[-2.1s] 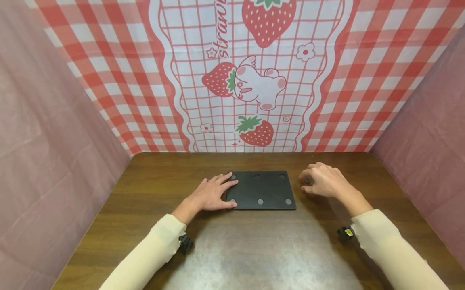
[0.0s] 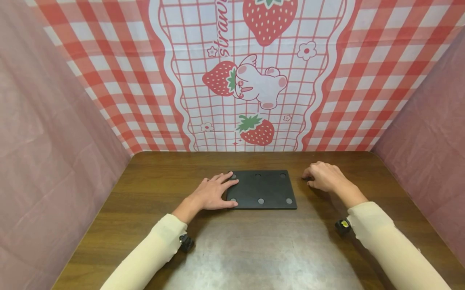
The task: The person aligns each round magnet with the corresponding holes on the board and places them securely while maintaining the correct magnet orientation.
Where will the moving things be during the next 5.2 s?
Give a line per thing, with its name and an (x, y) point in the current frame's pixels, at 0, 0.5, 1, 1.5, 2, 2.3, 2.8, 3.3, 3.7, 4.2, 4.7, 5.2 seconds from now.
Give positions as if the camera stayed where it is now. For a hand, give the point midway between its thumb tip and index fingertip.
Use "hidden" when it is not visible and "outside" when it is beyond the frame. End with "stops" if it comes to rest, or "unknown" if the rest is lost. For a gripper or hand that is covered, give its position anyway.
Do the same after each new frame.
small round gray magnet: (308, 180) (308, 180) (308, 180) (308, 180) (308, 180) (308, 180) (308, 178) (305, 177) (303, 177) (300, 177) (296, 176) (292, 176)
right hand: (309, 181) (310, 181) (310, 180) (311, 182) (311, 182) (311, 183) (310, 180) (307, 179) (305, 179) (302, 179) (297, 178) (294, 177)

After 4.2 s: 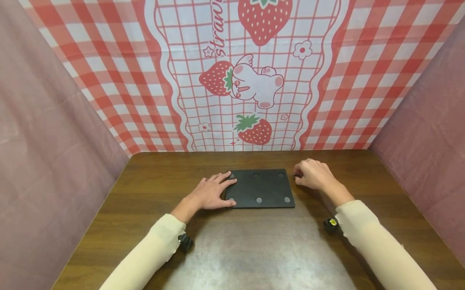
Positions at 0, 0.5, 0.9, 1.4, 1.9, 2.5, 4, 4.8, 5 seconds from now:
small round gray magnet: (298, 176) (293, 175) (289, 175) (285, 175) (281, 174) (276, 173) (260, 174) stops
right hand: (300, 178) (295, 177) (291, 176) (287, 176) (283, 175) (277, 175) (262, 175) (259, 176) (258, 176)

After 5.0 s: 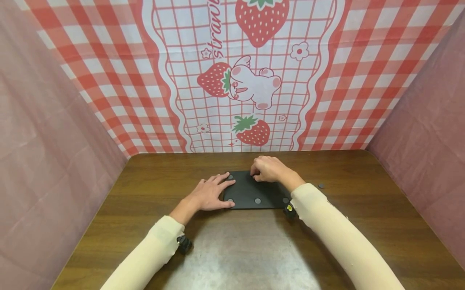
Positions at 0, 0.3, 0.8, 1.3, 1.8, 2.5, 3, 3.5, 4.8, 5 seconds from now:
right hand: (257, 177) (257, 176) (257, 176) (257, 176) (256, 176) (260, 177) (264, 178) (267, 178) (284, 179) (287, 180)

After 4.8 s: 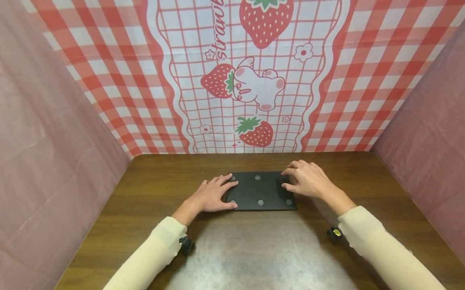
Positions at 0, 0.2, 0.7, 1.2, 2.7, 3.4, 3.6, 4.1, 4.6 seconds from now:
right hand: (287, 180) (290, 181) (295, 181) (303, 181) (323, 186) (325, 188) stops

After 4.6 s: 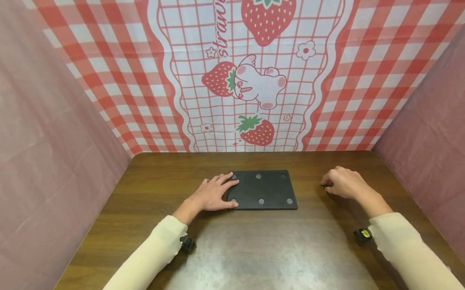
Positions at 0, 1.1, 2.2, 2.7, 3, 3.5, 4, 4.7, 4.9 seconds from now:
small round gray magnet: (325, 185) (325, 185) (322, 183) (318, 180) (316, 180) (310, 178) (306, 177) (298, 175) (296, 175)
right hand: (328, 188) (328, 187) (325, 183) (320, 182) (317, 181) (311, 179) (308, 178) (301, 176) (298, 175)

